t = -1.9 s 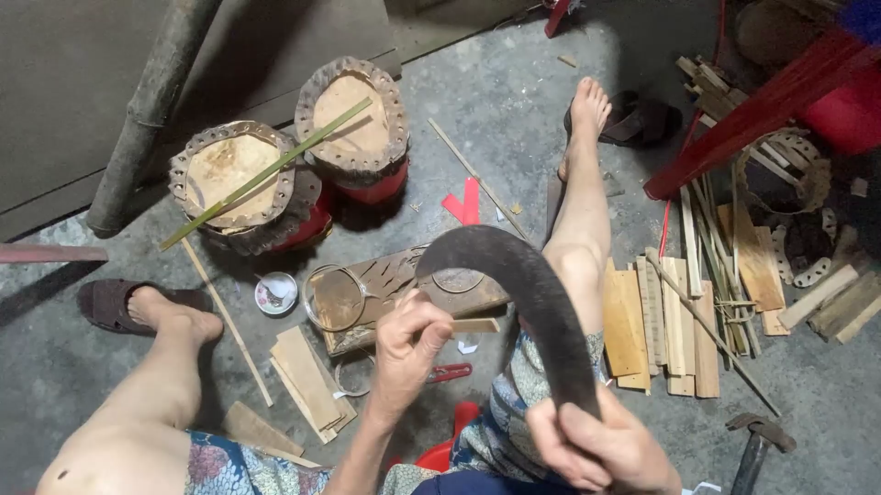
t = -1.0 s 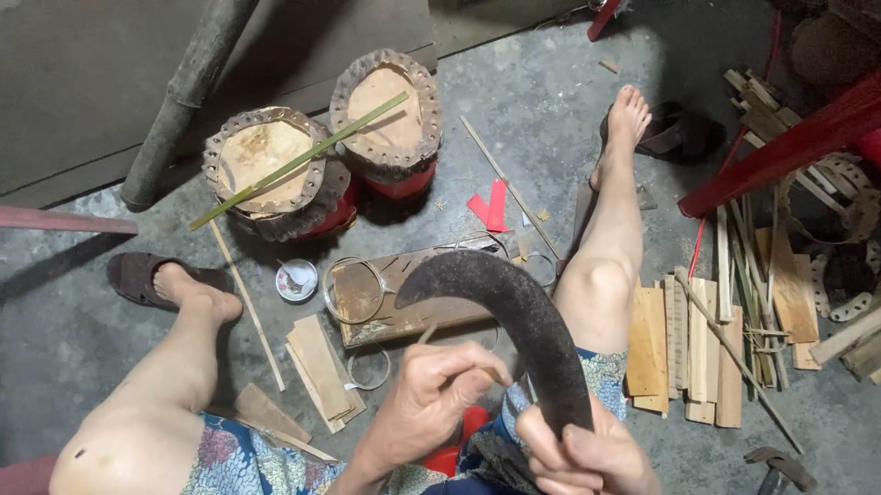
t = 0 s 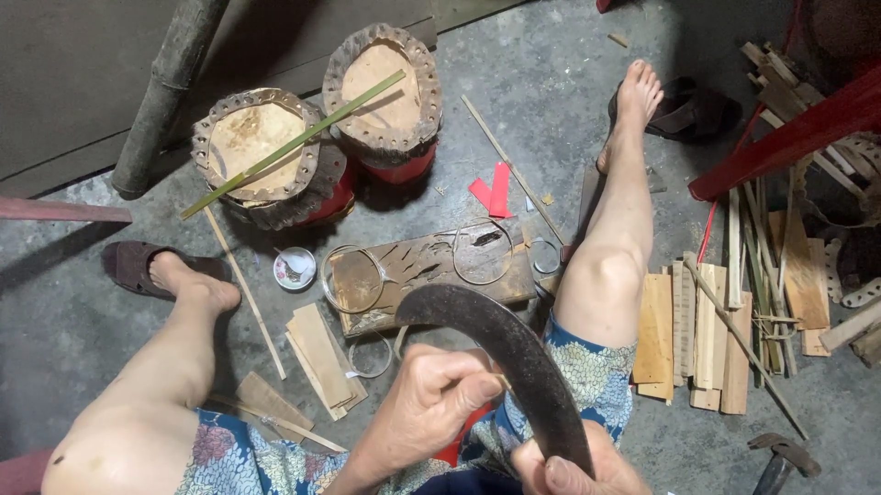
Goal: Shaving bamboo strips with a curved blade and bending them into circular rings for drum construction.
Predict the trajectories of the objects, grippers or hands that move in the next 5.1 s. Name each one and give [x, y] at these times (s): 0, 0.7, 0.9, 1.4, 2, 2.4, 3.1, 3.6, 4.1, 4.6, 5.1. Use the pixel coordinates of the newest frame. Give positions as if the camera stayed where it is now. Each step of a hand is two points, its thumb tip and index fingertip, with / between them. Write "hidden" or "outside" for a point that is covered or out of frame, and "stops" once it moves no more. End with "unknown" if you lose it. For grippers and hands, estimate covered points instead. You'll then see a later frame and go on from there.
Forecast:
curved dark sickle blade: [523, 352] [512, 375] [507, 381] [511, 390] [507, 400] [501, 394] [517, 312] [492, 317] [505, 288] [444, 284] [487, 268]
pale flat bamboo strip: [447, 362] [440, 382] [441, 387] [504, 424] [513, 443] [513, 438] [476, 333] [447, 345] [380, 323] [393, 331] [358, 299]
thin curved bamboo shaving: hidden hidden hidden hidden hidden hidden hidden hidden [452, 310] [496, 319] [499, 275]
left hand: [500, 381]/[457, 410] [496, 404]/[455, 433] [498, 413]/[455, 451] [511, 424]/[474, 462] [520, 442]/[468, 471] [518, 427]/[492, 442] [480, 340]/[463, 360] [507, 352]/[445, 341] [346, 385]/[388, 362] [396, 360]/[417, 357] [297, 348]/[342, 343]
right hand: [541, 465]/outside [525, 473]/[508, 421] [536, 429]/[502, 391] [510, 462]/[503, 402] [530, 430]/[513, 414] [516, 464]/[512, 409] [518, 398]/[504, 346] [498, 415]/[482, 392] [508, 373]/[476, 319] [450, 358]/[473, 378] [481, 319]/[472, 289]

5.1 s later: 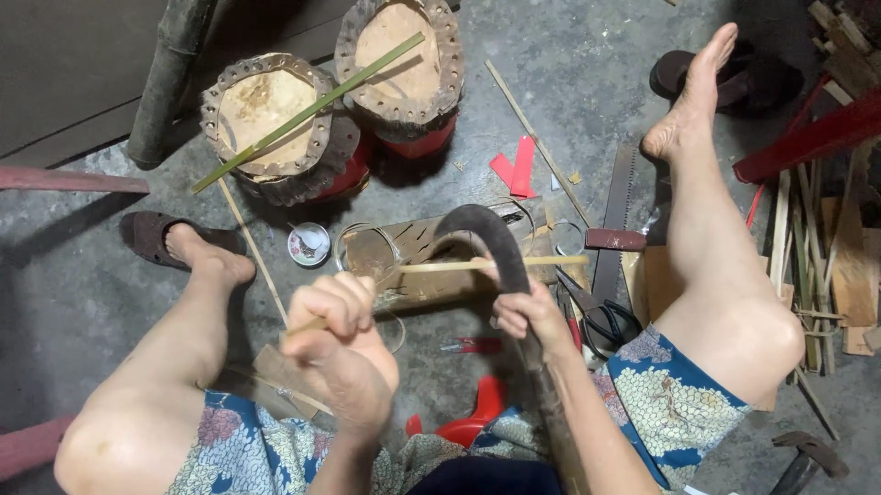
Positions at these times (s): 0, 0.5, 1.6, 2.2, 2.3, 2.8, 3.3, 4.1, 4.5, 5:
curved dark sickle blade: [504, 253] [454, 221] [396, 251] [410, 253] [404, 249] [418, 235] [524, 192] [519, 209] [513, 257] [506, 283]
pale flat bamboo strip: [361, 296] [365, 272] [335, 273] [339, 236] [324, 226] [349, 210] [288, 229] [405, 243] [415, 274] [420, 300]
thin curved bamboo shaving: [516, 261] [510, 214] [473, 202] [515, 184] [486, 203] [450, 152] hidden hidden [517, 183] [517, 183]
left hand: [291, 352]/[345, 339] [279, 292]/[346, 302] [296, 277]/[344, 289] [293, 234]/[352, 247] [277, 239]/[339, 235] [363, 206]/[379, 205] [319, 221]/[326, 219] [375, 227]/[398, 262] [469, 308]/[464, 308] [479, 333]/[474, 334]
right hand: [495, 306]/[487, 274] [453, 284]/[443, 240] [404, 288]/[391, 253] [421, 285]/[416, 256] [414, 285]/[412, 249] [427, 271]/[418, 228] [520, 243]/[530, 186] [511, 296]/[502, 260] [509, 365]/[499, 349] [504, 390]/[517, 409]

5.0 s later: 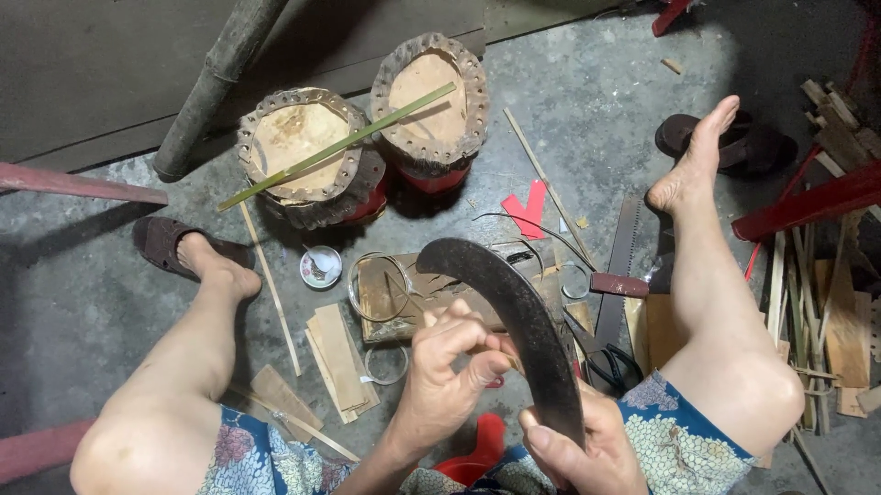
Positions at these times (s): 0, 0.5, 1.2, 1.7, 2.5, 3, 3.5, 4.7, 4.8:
curved dark sickle blade: [526, 319] [525, 323] [525, 330] [527, 352] [524, 341] [526, 339] [518, 344] [538, 281] [545, 281]
pale flat bamboo strip: [447, 330] [449, 335] [452, 340] [456, 363] [458, 349] [455, 364] [460, 366] [470, 329] [472, 325]
left hand: [506, 366]/[495, 367] [508, 364]/[494, 384] [516, 375]/[500, 388] [525, 407]/[508, 416] [516, 382]/[483, 402] [527, 385]/[506, 408] [519, 392]/[511, 408] [467, 304]/[472, 320] [465, 310]/[474, 332]
right hand: [523, 424]/[531, 445] [523, 428]/[536, 451] [528, 431]/[520, 368] [535, 465]/[531, 463] [531, 441]/[517, 392] [530, 440]/[520, 386] [523, 439]/[518, 362] [535, 367]/[520, 302] [542, 370]/[525, 308]

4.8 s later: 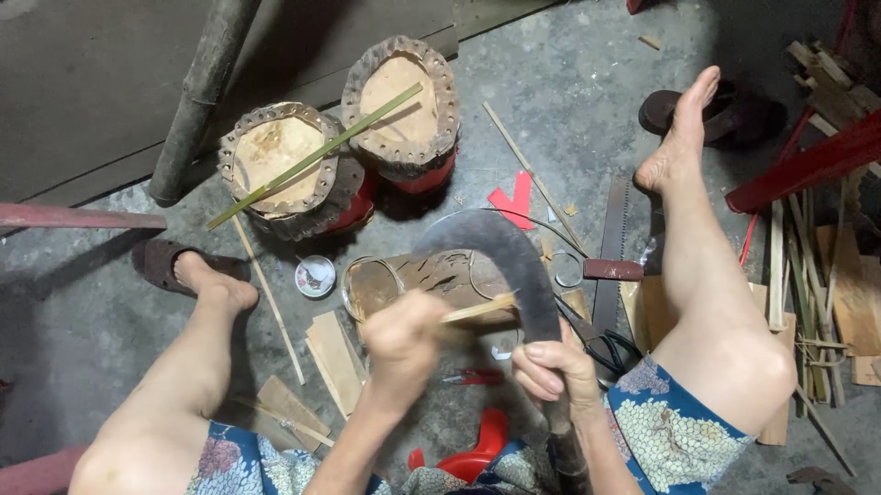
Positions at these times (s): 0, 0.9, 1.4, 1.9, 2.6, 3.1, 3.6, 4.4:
pale flat bamboo strip: [447, 316] [286, 274] [265, 300] [211, 333] [217, 312] [395, 298] [407, 382] [408, 306]
thick coiled bamboo ring: [373, 289] [373, 289] [373, 289] [504, 383] [449, 315] [440, 303] stops
left hand: [439, 302]/[451, 323] [188, 286]/[252, 262] [156, 317]/[231, 285] [58, 404]/[146, 345] [83, 362]/[149, 326] [201, 314]/[287, 341] [355, 336]/[345, 395] [397, 286]/[409, 332]
right hand: [525, 356]/[506, 297] [817, 368]/[865, 329] [709, 72]/[710, 83] [536, 354]/[542, 339] [487, 307]/[498, 306] [610, 224]/[577, 233] [520, 387]/[475, 396] [417, 306]/[445, 348]

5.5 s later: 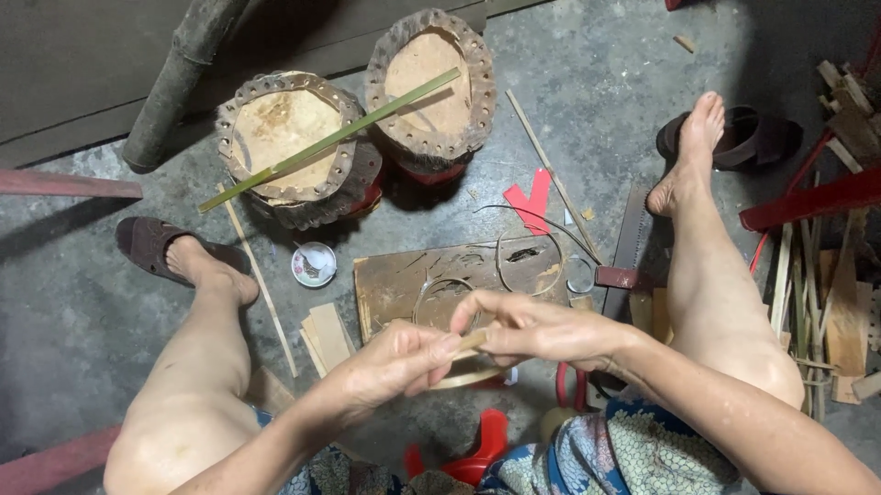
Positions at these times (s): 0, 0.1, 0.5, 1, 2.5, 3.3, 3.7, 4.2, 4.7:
pale flat bamboo strip: [465, 360] [464, 357] [466, 363] [497, 303] [538, 347] [538, 363] [503, 363] [535, 260] [532, 261]
left hand: [457, 342]/[430, 388] [455, 340]/[422, 382] [474, 358]/[448, 391] [430, 263]/[484, 301] [527, 313]/[537, 351] [524, 330]/[554, 336] [502, 315]/[509, 297] [473, 269]/[479, 267] [486, 257]/[491, 258]
right hand: [472, 343]/[455, 342] [477, 328]/[446, 334] [473, 358]/[473, 387] [544, 283]/[530, 303] [576, 325]/[549, 358] [571, 332]/[546, 373] [521, 344]/[514, 376] [521, 288]/[525, 296] [514, 288]/[526, 299]

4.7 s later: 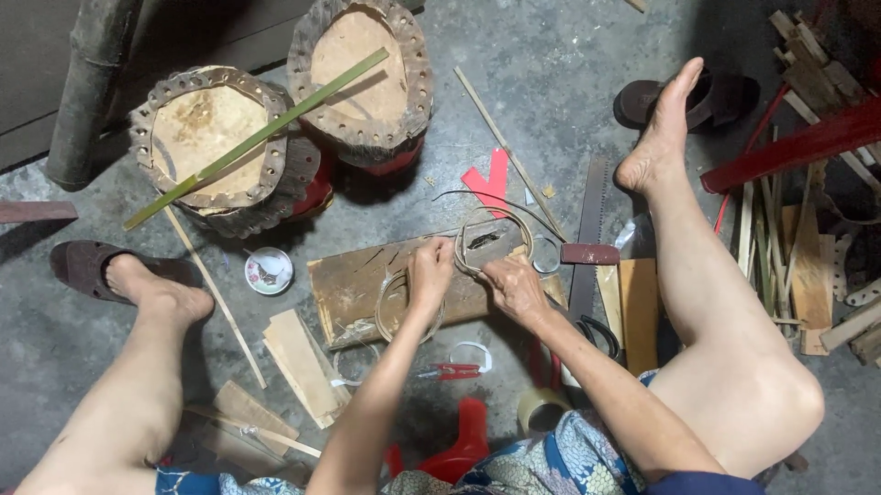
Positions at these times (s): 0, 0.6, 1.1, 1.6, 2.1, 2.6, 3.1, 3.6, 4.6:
pale flat bamboo strip: [496, 245] [511, 237] [509, 239] [462, 259] [455, 262] [489, 351] [478, 366] [437, 310] [479, 396]
thick coiled bamboo ring: [409, 307] [406, 307] [333, 315] stops
thin bamboo ring: [491, 249] [491, 249] [491, 249] [450, 263] [444, 268] stops
left hand: [448, 245]/[454, 246] [453, 303]/[431, 259] [457, 258]/[436, 250] [419, 268]/[413, 275] [418, 274]/[414, 259] [481, 351]/[482, 383] [468, 319]/[455, 358] [273, 265]/[285, 245] [434, 337]/[455, 379]
right hand: [480, 274]/[492, 284] [494, 271]/[505, 281] [496, 275]/[506, 284] [463, 294]/[471, 302] [456, 301]/[465, 306] [495, 334]/[488, 368] [490, 285]/[476, 339] [660, 238]/[581, 238] [511, 328]/[533, 382]

